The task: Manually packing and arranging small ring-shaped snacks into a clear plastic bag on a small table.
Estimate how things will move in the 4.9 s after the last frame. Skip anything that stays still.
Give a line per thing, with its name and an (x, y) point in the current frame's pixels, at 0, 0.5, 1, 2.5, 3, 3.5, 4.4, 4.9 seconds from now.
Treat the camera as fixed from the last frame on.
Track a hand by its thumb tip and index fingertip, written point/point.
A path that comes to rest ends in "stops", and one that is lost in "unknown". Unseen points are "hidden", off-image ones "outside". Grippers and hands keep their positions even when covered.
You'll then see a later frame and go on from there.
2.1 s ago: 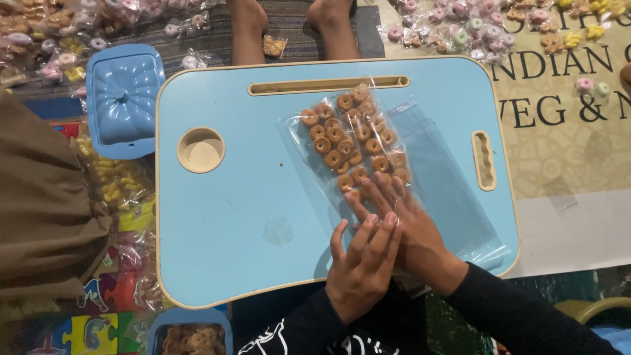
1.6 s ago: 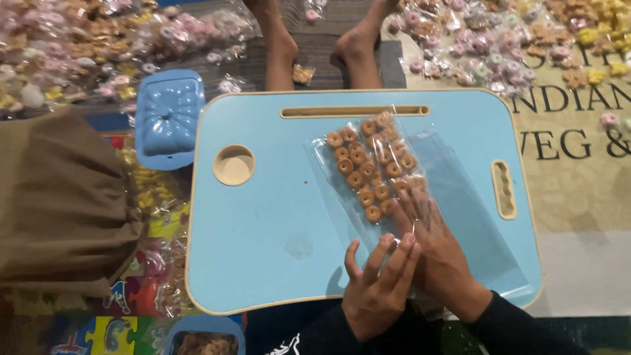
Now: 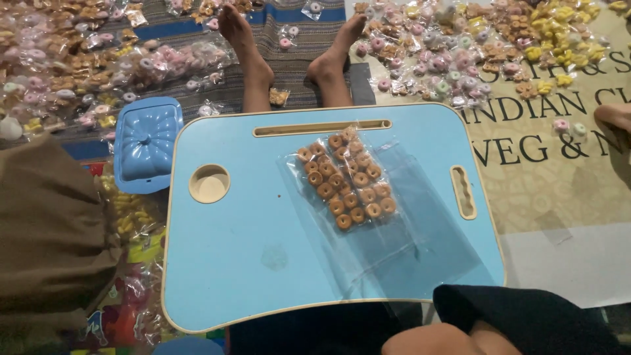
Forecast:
small packet of four brown ring snacks: hidden hidden (156, 293) (341, 163) (336, 173) (322, 159) (292, 149) (291, 152)

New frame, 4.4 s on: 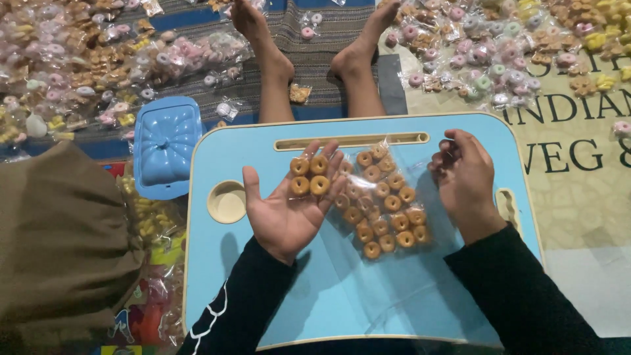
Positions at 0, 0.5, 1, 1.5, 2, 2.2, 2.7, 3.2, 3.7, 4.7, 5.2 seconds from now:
small packet of four brown ring snacks: (310, 176) (308, 177) (368, 196) (343, 222) (376, 200) (377, 160) (418, 209) (461, 260) (462, 319) (388, 261) (383, 247)
left hand: (245, 164)/(317, 142) (239, 167)/(302, 135) (391, 254)/(369, 174) (300, 176)/(353, 179) (392, 257)/(396, 184) (371, 172)/(352, 123) (421, 252)/(430, 180) (403, 328)/(413, 314) (398, 315)/(401, 313) (403, 320)/(414, 290) (401, 318)/(413, 292)
right hand: (459, 134)/(450, 133) (467, 134)/(453, 134) (419, 159)/(355, 165) (369, 249)/(352, 190) (419, 162)/(367, 160) (426, 145)/(387, 143) (443, 167)/(392, 157) (454, 273)/(462, 248) (468, 328)/(478, 322) (409, 307)/(402, 286) (380, 289)/(375, 252)

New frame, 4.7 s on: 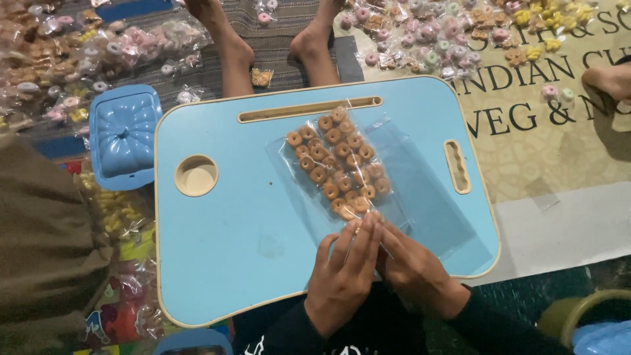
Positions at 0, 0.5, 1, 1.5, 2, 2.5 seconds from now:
small packet of four brown ring snacks: (353, 209) (348, 199) (338, 201) stops
right hand: (376, 248)/(368, 228) (350, 239)/(340, 202) (341, 233)/(328, 202) (345, 227)/(327, 208) (344, 244)/(326, 207) (343, 234)/(331, 199)

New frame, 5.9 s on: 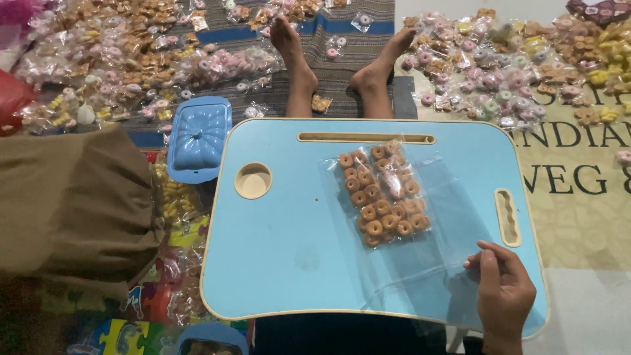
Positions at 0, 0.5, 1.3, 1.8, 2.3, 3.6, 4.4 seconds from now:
small packet of four brown ring snacks: hidden hidden (259, 229) (369, 194) (354, 164) (354, 155) (350, 162)
right hand: (487, 255)/(482, 247) (487, 257)/(482, 249) (498, 276)/(494, 265) (396, 235)/(404, 192) (369, 178)/(367, 163) (360, 172)/(352, 155) (353, 181)/(348, 164)

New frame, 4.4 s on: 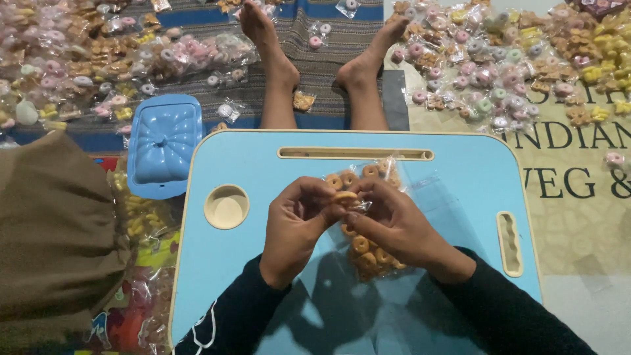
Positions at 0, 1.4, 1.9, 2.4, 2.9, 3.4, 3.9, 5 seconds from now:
left hand: (351, 210)/(338, 194) (345, 203)/(337, 199) (353, 207)/(350, 184) (350, 207)/(351, 187) (344, 199)/(348, 190) (336, 195)/(340, 183) (337, 192)/(341, 188) (332, 192)/(326, 169)
right hand: (351, 222)/(345, 198) (349, 220)/(357, 189) (354, 209)/(360, 189) (355, 217)/(352, 190) (346, 219)/(349, 181) (345, 216)/(348, 184) (350, 204)/(348, 189) (368, 199)/(346, 190)

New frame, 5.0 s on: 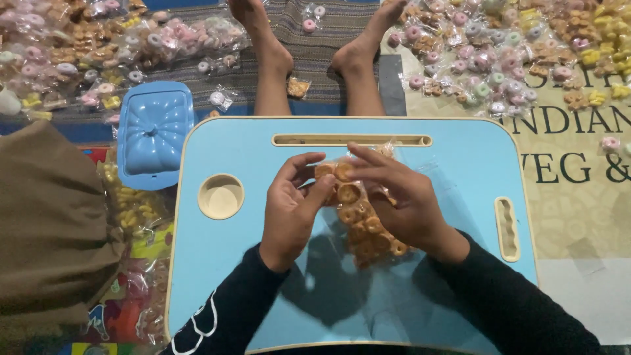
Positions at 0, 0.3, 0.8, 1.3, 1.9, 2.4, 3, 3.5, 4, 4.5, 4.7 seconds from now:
small packet of four brown ring snacks: (338, 180) (341, 179) (348, 184) (347, 173) (344, 180) (342, 180) (344, 181) (346, 181) (383, 204) (515, 303) (465, 330)
left hand: (331, 176)/(324, 152) (332, 177)/(322, 160) (343, 184)/(340, 172) (331, 181)/(339, 163) (338, 180)/(332, 153) (352, 190)/(337, 153) (358, 196)/(347, 160) (345, 186)/(340, 170) (377, 228)/(385, 220) (399, 329)/(402, 307) (394, 328)/(393, 295)
right hand: (368, 183)/(346, 173) (355, 190)/(351, 160) (363, 173)/(353, 158) (368, 173)/(357, 153) (367, 181)/(356, 147) (361, 196)/(352, 158) (365, 185)/(356, 179) (388, 158)/(344, 163) (400, 211)/(384, 169) (532, 318)/(555, 288) (480, 345)/(483, 334)

